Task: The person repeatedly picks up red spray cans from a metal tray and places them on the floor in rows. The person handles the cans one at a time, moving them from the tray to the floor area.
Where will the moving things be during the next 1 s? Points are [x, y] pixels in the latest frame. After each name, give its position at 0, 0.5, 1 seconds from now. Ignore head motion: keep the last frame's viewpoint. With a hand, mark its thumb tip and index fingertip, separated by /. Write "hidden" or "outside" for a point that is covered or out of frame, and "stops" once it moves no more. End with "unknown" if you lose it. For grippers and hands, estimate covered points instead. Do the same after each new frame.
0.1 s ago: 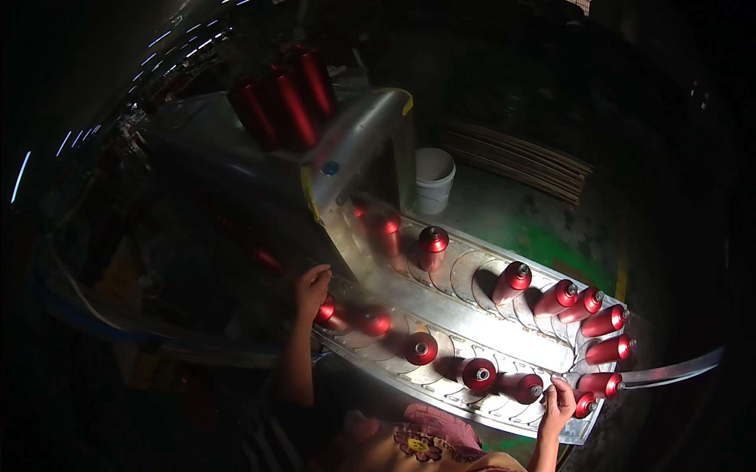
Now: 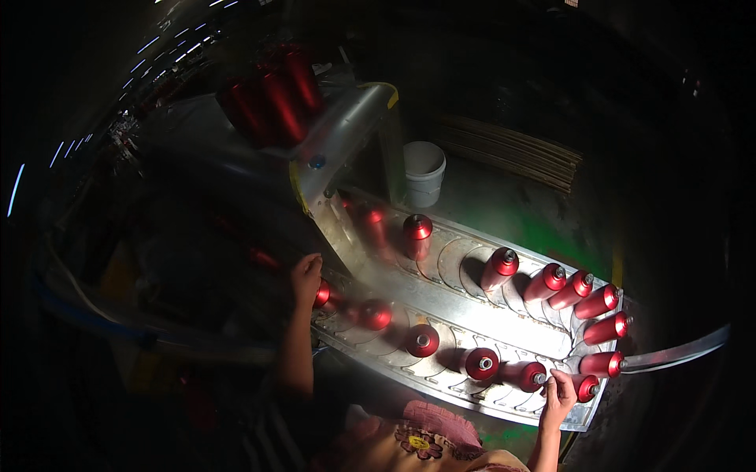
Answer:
left hand: [318, 261]/[320, 257] [407, 339]/[419, 339] [600, 452]/[594, 456]
right hand: [550, 380]/[551, 373] outside outside

